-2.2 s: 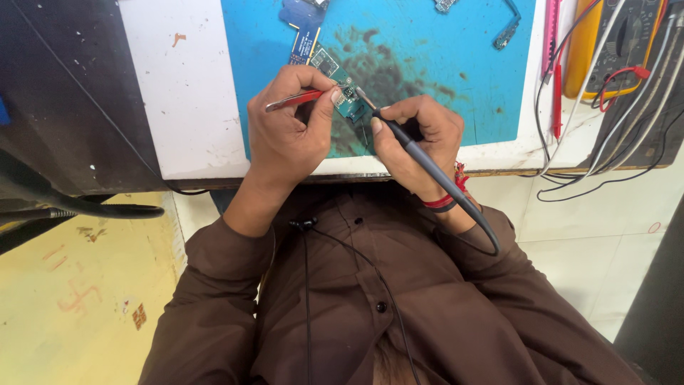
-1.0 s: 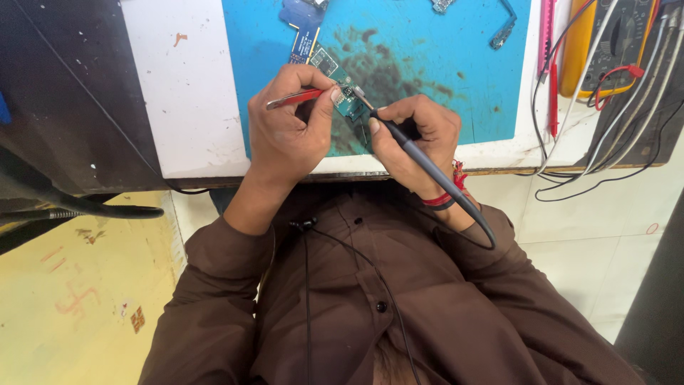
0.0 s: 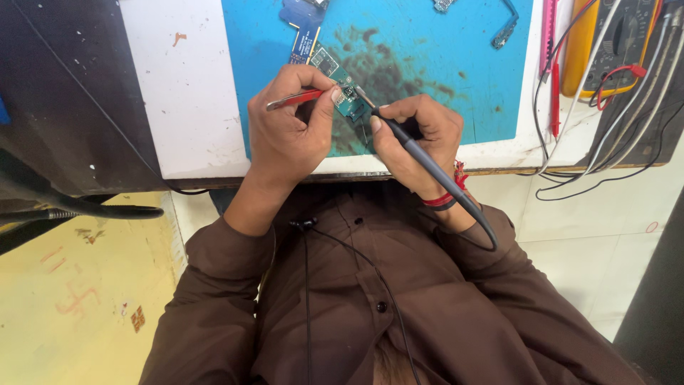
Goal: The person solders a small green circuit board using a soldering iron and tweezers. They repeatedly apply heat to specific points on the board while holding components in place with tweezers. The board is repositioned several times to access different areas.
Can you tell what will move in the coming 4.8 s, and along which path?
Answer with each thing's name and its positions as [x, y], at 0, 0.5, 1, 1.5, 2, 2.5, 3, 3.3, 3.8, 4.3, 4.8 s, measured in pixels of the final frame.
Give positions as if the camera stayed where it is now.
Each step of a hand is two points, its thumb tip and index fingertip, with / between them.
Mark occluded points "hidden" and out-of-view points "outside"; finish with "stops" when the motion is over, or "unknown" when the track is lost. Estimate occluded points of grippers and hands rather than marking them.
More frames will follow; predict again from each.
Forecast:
right hand: [379, 119]/[387, 114] [380, 119]/[389, 114] [379, 118]/[389, 114] [379, 120]/[389, 115] [381, 119]/[391, 115] [379, 120]/[389, 113] [378, 120]/[387, 112] [379, 120]/[388, 112] [377, 119]/[386, 111] [378, 119]/[387, 111] [384, 106]/[389, 81]

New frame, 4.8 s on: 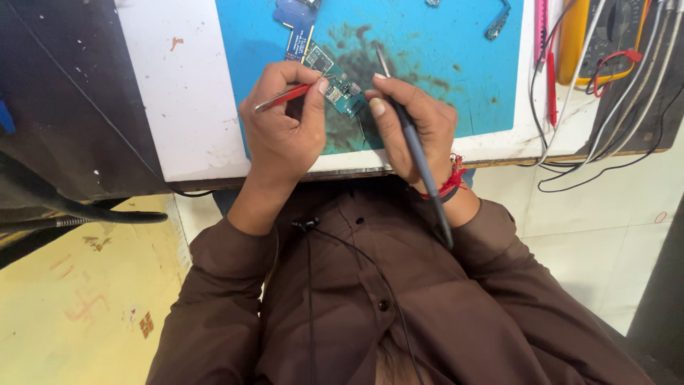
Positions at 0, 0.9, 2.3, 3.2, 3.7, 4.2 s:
green circuit board: [335, 82] [341, 87] [333, 73] stops
soldering iron: [413, 141] [368, 137] [419, 97] [402, 143] stops
red tweezers: [287, 96] [274, 99] [279, 96] stops
blue circuit board: [297, 19] [327, 20] [350, 12] stops
left hand: [323, 79]/[311, 79] [307, 79]/[293, 75] [317, 79]/[306, 80] stops
right hand: [377, 102]/[380, 77] [342, 102]/[345, 82] [391, 57]/[404, 9] [361, 118]/[374, 108] [359, 122]/[371, 110] [358, 123]/[368, 110]

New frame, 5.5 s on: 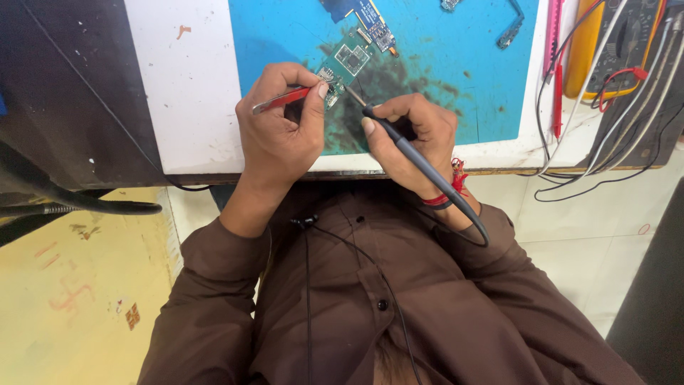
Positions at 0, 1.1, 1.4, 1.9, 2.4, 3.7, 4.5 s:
red tweezers: [286, 98] [289, 98] [288, 100] [286, 98] [268, 111] [280, 115] [281, 116]
left hand: [323, 82]/[311, 82] [324, 82]/[313, 82] [325, 81]/[312, 83] [322, 80]/[309, 81] [298, 93]/[286, 93] [312, 97]/[302, 99] [312, 97]/[302, 99]

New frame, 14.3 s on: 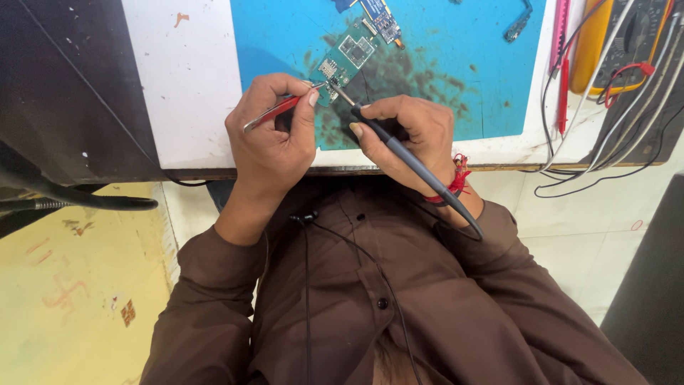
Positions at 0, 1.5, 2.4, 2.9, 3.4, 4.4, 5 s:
soldering iron: [400, 150] [403, 151] [400, 152] [399, 153] [405, 151] [418, 141] [394, 136]
left hand: [312, 90]/[302, 91] [312, 90]/[302, 91] [312, 90]/[303, 90] [313, 90]/[303, 92] [312, 88]/[302, 90] [302, 82]/[296, 83] [302, 86]/[315, 100]
right hand: [354, 126]/[369, 112] [360, 125]/[374, 113] [355, 127]/[370, 113] [356, 128]/[370, 116] [361, 123]/[376, 112] [382, 100]/[386, 74] [374, 102]/[375, 68]

